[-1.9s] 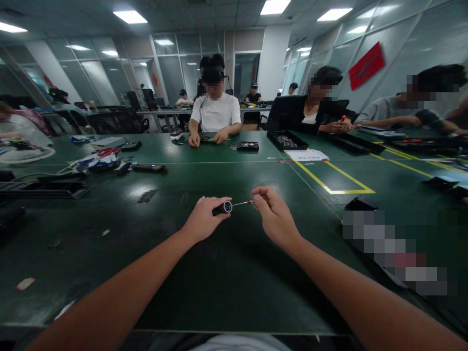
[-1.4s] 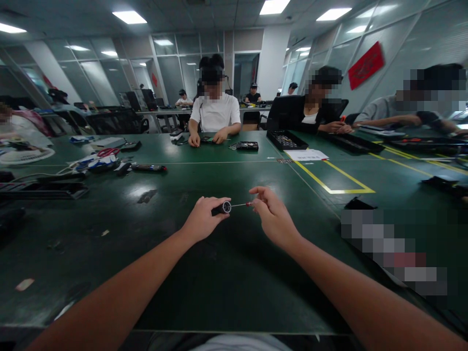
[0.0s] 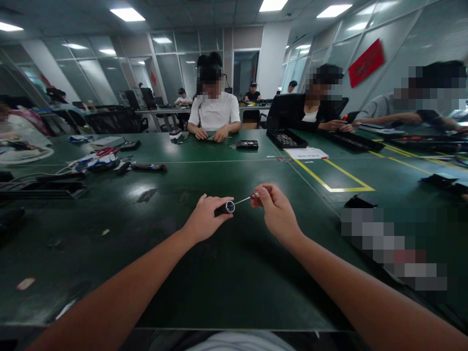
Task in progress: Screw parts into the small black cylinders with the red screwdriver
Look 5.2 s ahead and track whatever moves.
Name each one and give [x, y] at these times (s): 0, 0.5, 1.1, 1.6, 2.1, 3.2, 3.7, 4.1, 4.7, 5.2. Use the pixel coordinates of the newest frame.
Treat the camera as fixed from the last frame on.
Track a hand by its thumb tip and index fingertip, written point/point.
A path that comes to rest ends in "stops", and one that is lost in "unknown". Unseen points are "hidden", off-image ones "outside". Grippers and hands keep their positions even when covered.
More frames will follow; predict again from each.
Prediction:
right hand: [259, 187]/[254, 192] [257, 193]/[252, 191] [258, 191]/[250, 196] [256, 192]/[249, 197] [267, 182]/[262, 192] [260, 190]/[254, 190] [257, 193]/[250, 190] [256, 194]/[253, 188] [257, 189]/[252, 192] [264, 183]/[259, 189]

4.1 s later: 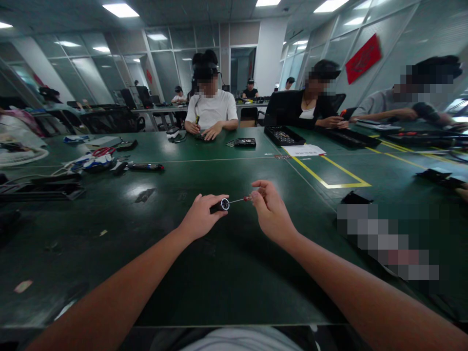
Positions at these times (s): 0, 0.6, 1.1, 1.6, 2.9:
red screwdriver: [246, 198] [247, 195] [253, 192] [248, 197] [256, 189]
left hand: [225, 211]/[229, 197] [226, 212]/[231, 198] [225, 211]/[230, 196] [228, 213]/[233, 199] [236, 215]/[238, 209]
right hand: [253, 192]/[250, 186] [254, 186]/[249, 189] [261, 181]/[256, 187] [253, 189]/[249, 192] [264, 182]/[260, 185]

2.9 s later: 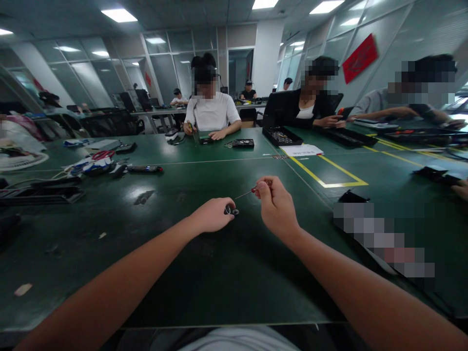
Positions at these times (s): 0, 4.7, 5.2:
red screwdriver: [253, 190] [243, 200] [243, 200]
right hand: [261, 183]/[257, 186] [246, 191]/[243, 195] [246, 192]/[242, 195]

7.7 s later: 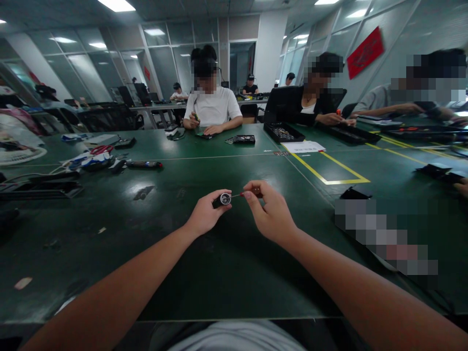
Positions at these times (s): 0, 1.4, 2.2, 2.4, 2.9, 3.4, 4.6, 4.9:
red screwdriver: [242, 194] [242, 193] [249, 189] [248, 190] [246, 193] [245, 192] [256, 188] [251, 189]
right hand: [247, 193]/[243, 191] [248, 189]/[244, 188] [258, 180]/[253, 184] [256, 183]/[251, 186] [255, 185]/[249, 185] [252, 186]/[245, 186] [264, 173]/[259, 184] [258, 177]/[253, 184]

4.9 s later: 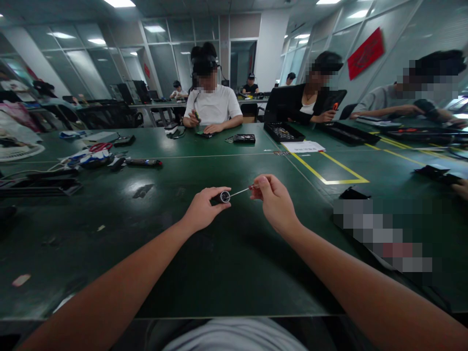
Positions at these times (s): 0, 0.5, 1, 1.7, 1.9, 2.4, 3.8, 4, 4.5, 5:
red screwdriver: [252, 187] [244, 193] [244, 192] [242, 193] [244, 192] [243, 193] [253, 185] stops
small black cylinder with silver rim: [222, 198] [220, 198] [220, 198] [220, 198] [220, 198] [220, 199] [209, 184] [209, 186] [227, 196] [215, 192]
left hand: [228, 205]/[231, 189] [227, 204]/[230, 190] [226, 204]/[229, 189] [227, 205]/[230, 190] [227, 204]/[229, 190] [227, 205]/[230, 191] [219, 187]/[218, 182] [220, 185]/[218, 181] [235, 203]/[234, 197] [227, 200]/[227, 196]
right hand: [259, 176]/[254, 183] [245, 190]/[244, 190] [246, 188]/[245, 189] [245, 190]/[244, 190] [247, 188]/[246, 189] [246, 190]/[245, 189] [256, 180]/[255, 182] stops

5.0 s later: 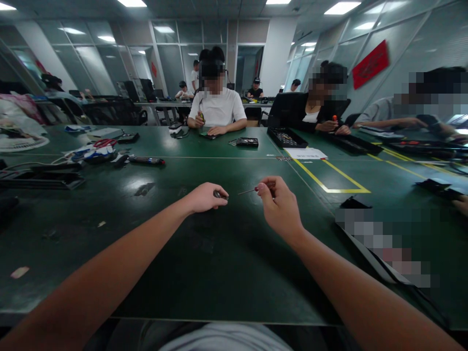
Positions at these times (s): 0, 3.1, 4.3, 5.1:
red screwdriver: [256, 189] [248, 195] [252, 195] [247, 198]
small black cylinder with silver rim: hidden [25, 206] [222, 206] [225, 203]
left hand: [228, 203]/[229, 199] [38, 197]/[41, 190] [227, 212]/[230, 198] [230, 211]/[233, 196]
right hand: [260, 184]/[259, 186] [249, 189]/[248, 191] [258, 188]/[254, 189] [254, 193]/[248, 193]

